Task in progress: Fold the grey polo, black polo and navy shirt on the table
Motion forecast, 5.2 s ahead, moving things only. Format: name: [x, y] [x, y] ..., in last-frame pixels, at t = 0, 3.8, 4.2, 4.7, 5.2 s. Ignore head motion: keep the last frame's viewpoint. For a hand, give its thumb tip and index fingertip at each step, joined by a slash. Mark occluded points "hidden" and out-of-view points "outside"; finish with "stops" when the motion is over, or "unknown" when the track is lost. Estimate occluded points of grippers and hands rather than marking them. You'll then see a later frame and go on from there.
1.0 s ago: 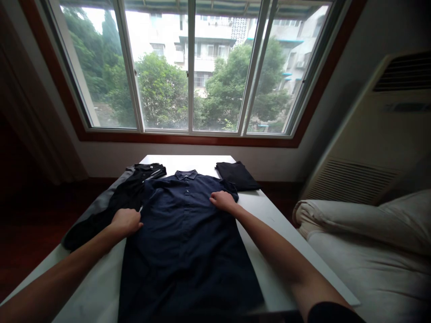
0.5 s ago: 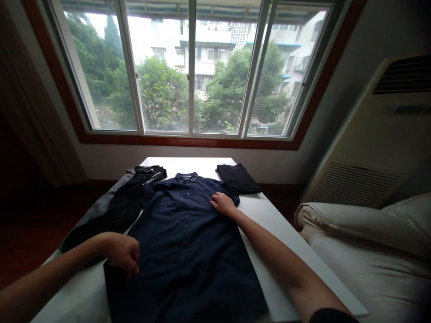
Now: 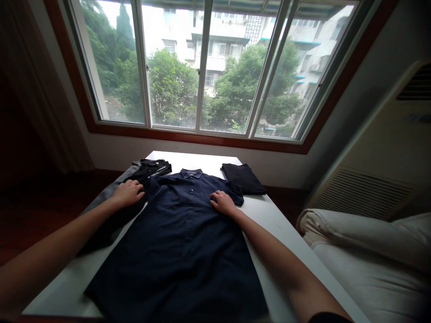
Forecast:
crumpled black polo: [116, 218] [130, 208] [132, 206] [133, 190] [133, 190]
left hand: [144, 194]/[142, 192] [150, 183]/[150, 180] [146, 180]/[149, 177] [184, 184]/[183, 177] [186, 188]/[184, 183]
right hand: [211, 202]/[211, 198] [213, 203]/[211, 199] [213, 203]/[212, 199] [205, 191]/[207, 184] [205, 191]/[209, 185]

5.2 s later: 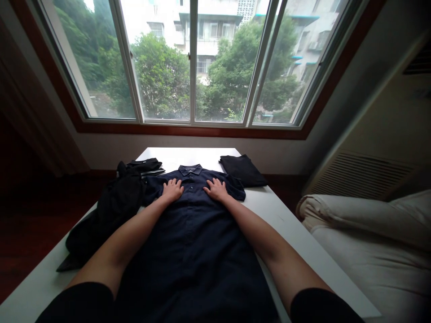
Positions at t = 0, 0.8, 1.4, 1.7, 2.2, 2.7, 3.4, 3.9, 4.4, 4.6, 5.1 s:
navy button-up shirt: [189, 229] [191, 212] [189, 210] [189, 210] [190, 210] [193, 209] [191, 213] [190, 215] [191, 216] [191, 215] [192, 211]
left hand: [183, 187]/[180, 181] [182, 176]/[179, 172] [199, 196]/[201, 189] [224, 235]/[230, 216] [250, 283]/[260, 252] [214, 201]/[217, 198] unknown
right hand: [203, 188]/[207, 181] [202, 180]/[205, 174] [234, 174]/[237, 173] [235, 178]/[235, 176] [239, 159]/[239, 159] [217, 174]/[215, 173] [206, 199]/[202, 195] [204, 198]/[201, 194] [205, 198]/[201, 195] [205, 195]/[202, 194] [202, 179]/[204, 174]

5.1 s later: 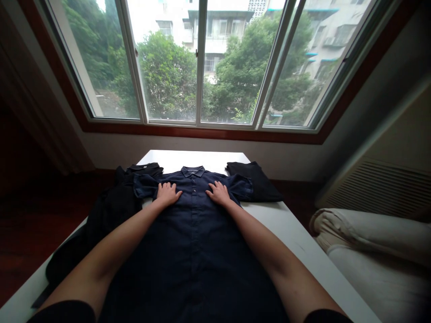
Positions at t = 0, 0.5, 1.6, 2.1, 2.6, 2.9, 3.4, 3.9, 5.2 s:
left hand: [183, 191]/[177, 185] [191, 186]/[184, 179] [169, 251]/[176, 229] [157, 302]/[175, 263] [152, 299]/[174, 291] [126, 263]/[136, 253] [111, 282]/[112, 281] [107, 293]/[113, 287] [84, 320]/[90, 321]
right hand: [207, 191]/[210, 184] [209, 186]/[213, 180] [223, 260]/[215, 236] outside/[212, 301] [239, 293]/[227, 296] [271, 282]/[260, 276] [275, 309]/[272, 315] [278, 305]/[276, 308] outside

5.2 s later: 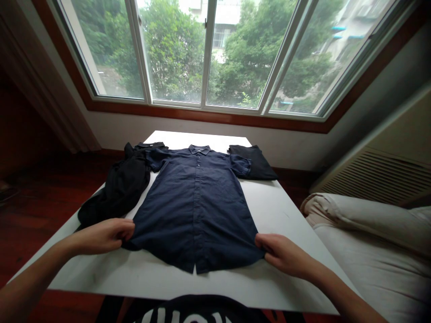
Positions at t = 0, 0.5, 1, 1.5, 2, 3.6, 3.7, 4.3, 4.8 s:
left hand: [118, 242]/[123, 243] [159, 192]/[159, 194] [213, 211]/[220, 198] [237, 283]/[257, 263] [235, 280]/[255, 263] [157, 157]/[151, 155] [162, 157]/[157, 156] [157, 146]/[156, 146] [187, 153]/[182, 155]
right hand: [271, 256]/[264, 255] [252, 198]/[253, 203] [243, 164]/[253, 162] [238, 155]/[240, 155] [215, 163]/[215, 162] [214, 176]/[213, 169] stops

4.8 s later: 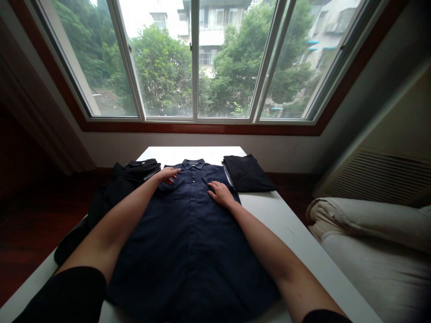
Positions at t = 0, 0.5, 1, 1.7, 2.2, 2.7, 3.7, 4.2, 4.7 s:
navy button-up shirt: [193, 218] [194, 217] [193, 213] [195, 209] [195, 211] [194, 210] [193, 211] [187, 219] [187, 225]
left hand: [178, 169]/[173, 172] [175, 178]/[169, 175] [175, 173]/[170, 170] [169, 169]/[164, 165] [169, 172]/[167, 172] [163, 181]/[161, 178] [166, 219]/[167, 205] [159, 307]/[179, 270] [134, 307]/[167, 284]
right hand: [209, 192]/[209, 184] [209, 192]/[209, 184] [211, 176]/[213, 172] [213, 172]/[216, 168] [218, 172]/[221, 169] [223, 178]/[224, 174] [223, 209]/[221, 199] [227, 275]/[215, 251] outside/[220, 292]

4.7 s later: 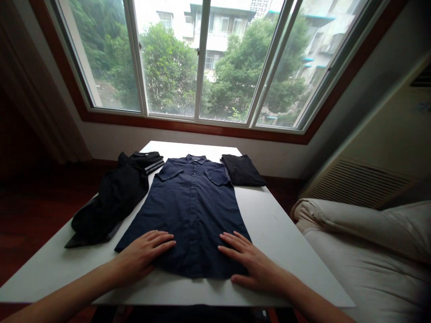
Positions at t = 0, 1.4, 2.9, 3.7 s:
navy button-up shirt: [193, 203] [193, 205] [195, 194] [184, 196]
left hand: [149, 262]/[176, 246] [163, 271]/[171, 269] [244, 250]/[243, 252] [198, 249]/[200, 245]
right hand: [235, 282]/[219, 251] [258, 260]/[245, 254] [223, 164]/[223, 163] [199, 157]/[199, 156]

